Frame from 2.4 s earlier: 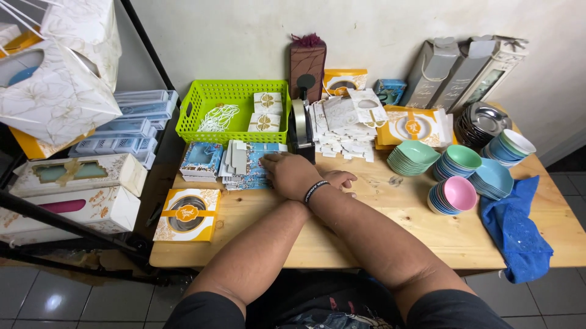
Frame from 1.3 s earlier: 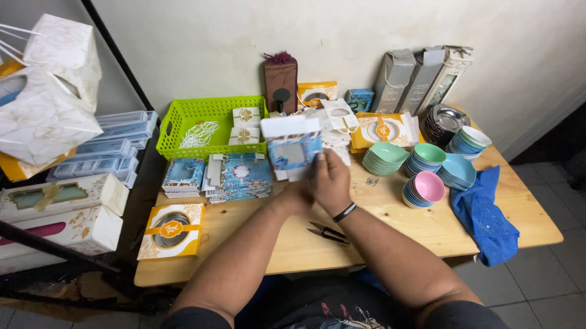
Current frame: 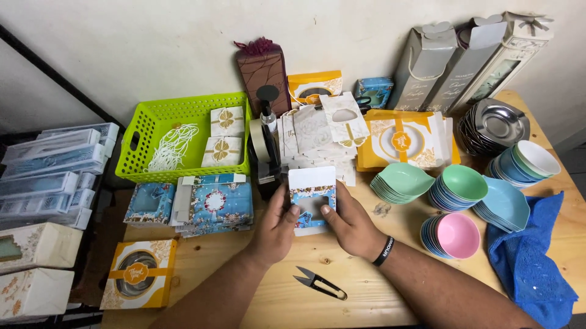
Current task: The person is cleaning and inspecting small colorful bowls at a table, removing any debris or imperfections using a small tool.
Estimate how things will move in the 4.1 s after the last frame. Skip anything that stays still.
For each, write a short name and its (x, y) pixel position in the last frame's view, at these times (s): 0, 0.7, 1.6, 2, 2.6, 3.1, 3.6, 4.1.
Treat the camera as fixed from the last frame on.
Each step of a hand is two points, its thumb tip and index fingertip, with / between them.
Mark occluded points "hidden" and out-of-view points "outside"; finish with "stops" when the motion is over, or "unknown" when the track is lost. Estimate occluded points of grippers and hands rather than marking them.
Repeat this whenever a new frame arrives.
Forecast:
blue patterned window box: (312, 201) (312, 207) (322, 198) (318, 207) (307, 211) (311, 219) (314, 222) (307, 221)
left hand: (296, 207)/(294, 176) (297, 208)/(295, 183) (299, 224)/(291, 178) (303, 227)/(295, 186) (325, 251)/(296, 185) (324, 245)/(306, 190) (322, 249)/(309, 190) (320, 242)/(306, 189)
right hand: (325, 204)/(321, 169) (323, 210)/(320, 179) (331, 199)/(331, 178) (332, 207)/(330, 186) (338, 228)/(330, 181) (316, 238)/(314, 206) (321, 231)/(318, 203) (316, 232)/(301, 194)

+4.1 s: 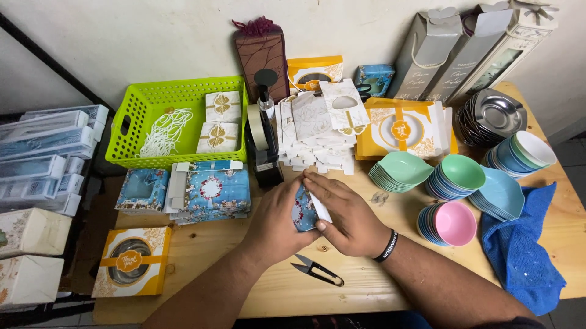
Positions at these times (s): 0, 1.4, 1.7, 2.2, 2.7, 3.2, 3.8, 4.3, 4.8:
blue patterned window box: (309, 208) (309, 206) (306, 209) (311, 226) (313, 214) (313, 219) (315, 204) (311, 202) (326, 176)
left hand: (321, 230)/(307, 177) (318, 222)/(294, 173) (302, 209)/(293, 181) (301, 200)/(301, 197) (300, 202)/(306, 182) (299, 199)/(308, 186) (292, 202)/(297, 184) (313, 236)/(307, 199) (309, 211)/(293, 186)
right hand: (318, 219)/(303, 182) (332, 192)/(319, 183) (326, 195)/(322, 163) (316, 207)/(300, 183) (332, 194)/(319, 172) (325, 194)/(315, 186) (324, 217)/(319, 202) (320, 210)/(324, 183) (337, 186)/(347, 159)

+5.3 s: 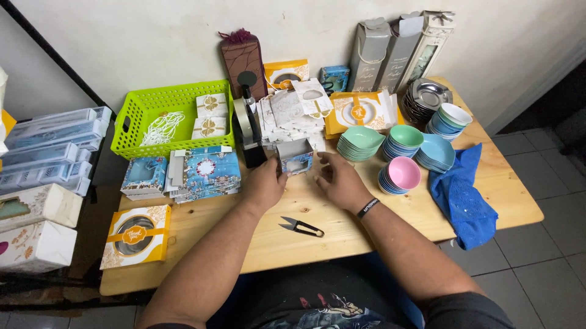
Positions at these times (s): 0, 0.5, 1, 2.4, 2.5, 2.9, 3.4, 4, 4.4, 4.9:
black thread snips: (302, 227) (304, 219) (312, 215) (330, 208) (330, 208) (330, 208) hidden hidden hidden hidden
stack of blue leaf-shaped bowls: (436, 153) (436, 153) (436, 153) (442, 152) (460, 155) (337, 183) (289, 182) (296, 177) (311, 171) (315, 171)
left hand: (290, 173)/(278, 161) (289, 184)/(271, 155) (278, 245)/(267, 217) (270, 247)/(264, 224) (269, 247)/(264, 223) (301, 229)/(285, 175) (291, 200)/(281, 160) (285, 193)/(283, 160) (270, 182)/(284, 162) (266, 178)/(286, 163)
right hand: (318, 179)/(318, 156) (318, 222)/(315, 214) (323, 219)/(321, 214) (432, 167)/(451, 171) (447, 167)/(467, 175) (340, 204)/(357, 197) (300, 204)/(300, 156) (304, 202)/(302, 161) (320, 187)/(310, 150) (324, 185)/(313, 151)

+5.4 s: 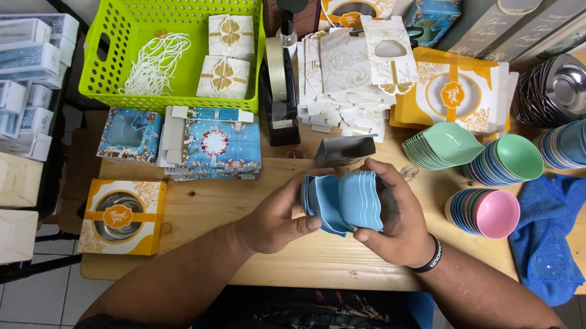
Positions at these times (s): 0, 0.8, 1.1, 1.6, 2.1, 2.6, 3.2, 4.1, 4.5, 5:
stack of blue leaf-shaped bowls: (352, 202) (371, 214) (363, 209) (357, 210) (381, 218) (343, 198) (356, 201) (340, 207) (372, 210) (380, 212)
left hand: (318, 221)/(331, 174) (305, 212)/(333, 182) (308, 212)/(333, 176) (315, 214)/(335, 178) (309, 214)/(333, 177) (327, 216)/(331, 166) (319, 214)/(329, 172) (333, 238)/(329, 174) (309, 210)/(328, 168) (304, 212)/(328, 169)
right hand: (361, 234)/(372, 163) (387, 251)/(383, 174) (381, 250)/(379, 170) (373, 245)/(377, 173) (397, 254)/(407, 182) (339, 224)/(352, 167) (381, 228)/(382, 164) (330, 237)/(344, 172) (367, 241)/(375, 169) (371, 247)/(385, 172)

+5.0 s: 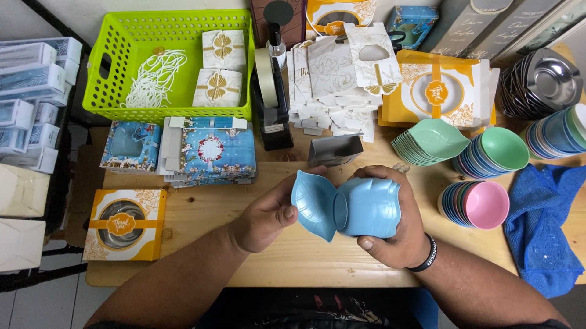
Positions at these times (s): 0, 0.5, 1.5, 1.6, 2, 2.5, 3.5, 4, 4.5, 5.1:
black thread snips: hidden hidden (364, 224) (364, 224) (364, 224) (364, 224) (364, 224) (356, 221) (343, 215) (326, 207)
stack of blue leaf-shaped bowls: (368, 207) (366, 207) (391, 202) (436, 195) outside (535, 226) (524, 191) (527, 199) stops
single blue leaf-shaped bowl: (314, 205) (315, 207) (300, 191) (298, 191) (303, 194) (301, 187) (304, 191) (293, 190) (290, 198) (286, 184)
blue cloth: (543, 230) (543, 230) (543, 230) (543, 230) (543, 230) (543, 230) outside (558, 228) stops
left hand: (295, 211)/(318, 169) (298, 213)/(320, 172) (287, 200)/(302, 158) (284, 201)/(299, 157) (292, 203)/(305, 160) (292, 196)/(302, 154) (296, 194)/(304, 157) (290, 198)/(304, 161) (296, 209)/(305, 169) (294, 200)/(281, 166)
right hand: (361, 241)/(371, 169) (358, 241)/(370, 170) (379, 241)/(410, 167) (419, 232)/(468, 161) (574, 207)/outside (501, 246)/(572, 217) (499, 210)/(567, 172) (358, 251)/(356, 220) (358, 214)/(351, 203) (305, 208)/(306, 204)

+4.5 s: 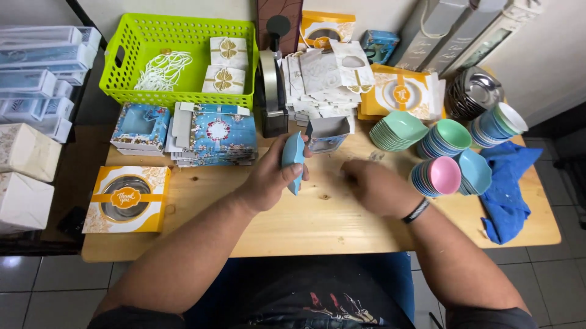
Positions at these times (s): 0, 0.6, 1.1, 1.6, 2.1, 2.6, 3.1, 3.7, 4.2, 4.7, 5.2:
black thread snips: (335, 185) (323, 172) (318, 166) (320, 157) (319, 158) (325, 150) (322, 154) (323, 151) stops
single blue leaf-shaped bowl: (293, 163) (290, 152) (288, 150) (296, 152) (296, 152) (298, 154) (302, 158) (297, 165) stops
left hand: (300, 168)/(305, 141) (298, 162)/(284, 140) (303, 165)/(286, 130) (307, 170)/(296, 130) (304, 169)/(296, 128) (307, 171)/(301, 125) (311, 178)/(307, 132) (303, 172)/(311, 150) (301, 175)/(317, 153) stops
right hand: (347, 182)/(341, 176) (307, 170)/(307, 168) (313, 156)/(307, 165) (322, 153)/(302, 136) (314, 154)/(302, 141) (320, 146)/(307, 136) (321, 149)/(307, 144) (321, 147)/(310, 138) stops

